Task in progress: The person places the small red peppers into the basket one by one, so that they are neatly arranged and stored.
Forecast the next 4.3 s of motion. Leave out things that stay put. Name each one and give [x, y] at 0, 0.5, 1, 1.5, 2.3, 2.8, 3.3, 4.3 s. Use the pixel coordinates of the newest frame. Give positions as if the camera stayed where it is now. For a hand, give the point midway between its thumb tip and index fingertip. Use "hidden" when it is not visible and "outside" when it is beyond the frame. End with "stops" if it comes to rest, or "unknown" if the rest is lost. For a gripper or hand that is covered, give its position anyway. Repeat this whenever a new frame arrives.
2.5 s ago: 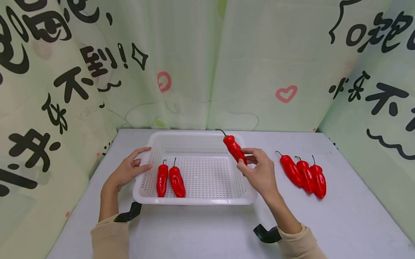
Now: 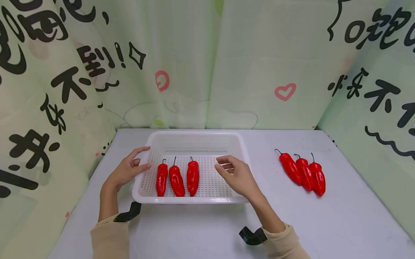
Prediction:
right hand: [221, 163] [235, 163] [251, 162] [265, 163] [278, 166] [284, 164] stops

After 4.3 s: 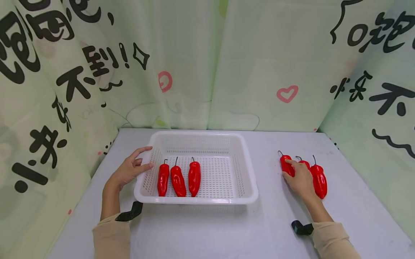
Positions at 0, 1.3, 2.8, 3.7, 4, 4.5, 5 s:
small red pepper: [287, 166] [285, 161] [271, 153] [256, 152] [249, 153] [232, 158] [222, 162]
right hand: [288, 167] [286, 161] [273, 154] [258, 154] [252, 155] [235, 158] [225, 162]

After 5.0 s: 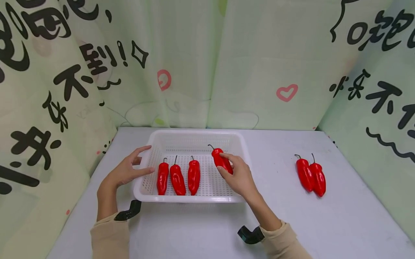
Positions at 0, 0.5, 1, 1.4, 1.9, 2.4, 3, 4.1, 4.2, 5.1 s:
small red pepper: [222, 161] [219, 165] [216, 175] [210, 175] [207, 174] stops
right hand: [225, 161] [221, 164] [219, 170] [217, 170] [213, 173] [215, 171] [227, 163] [257, 161] [260, 161] [273, 168]

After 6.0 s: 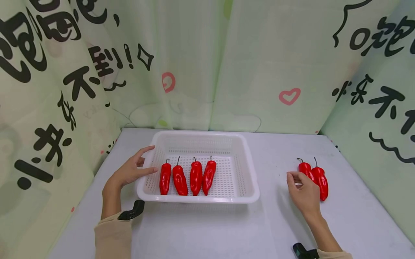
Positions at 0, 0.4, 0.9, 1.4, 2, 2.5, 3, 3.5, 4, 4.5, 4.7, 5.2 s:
small red pepper: [306, 170] [306, 170] [306, 170] [304, 173] [303, 172] [300, 173] [298, 172] [298, 171] [296, 168] [292, 165] [289, 163] [281, 160]
right hand: [291, 174] [296, 174] [305, 173] [307, 172] [306, 172] [303, 174] [303, 174] [303, 172] [301, 170] [298, 166] [296, 164] [288, 161]

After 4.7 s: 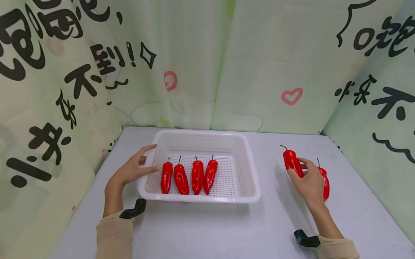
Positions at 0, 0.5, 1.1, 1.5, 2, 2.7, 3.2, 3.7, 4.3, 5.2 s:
small red pepper: [293, 164] [285, 161] [273, 158] [265, 156] [250, 156] [233, 159] [228, 161] [226, 164] [217, 177] [218, 176]
right hand: [298, 165] [290, 162] [278, 158] [270, 157] [255, 157] [239, 159] [234, 162] [231, 165] [225, 172] [231, 162]

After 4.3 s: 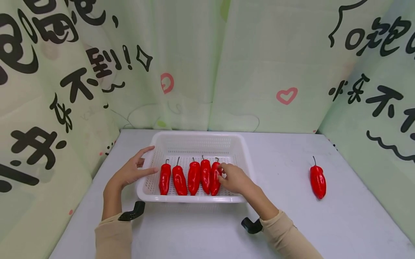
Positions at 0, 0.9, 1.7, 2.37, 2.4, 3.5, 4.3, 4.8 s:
right hand: [223, 172] [229, 162] [252, 159] [266, 165] [267, 165] [283, 172] [295, 171] [307, 171]

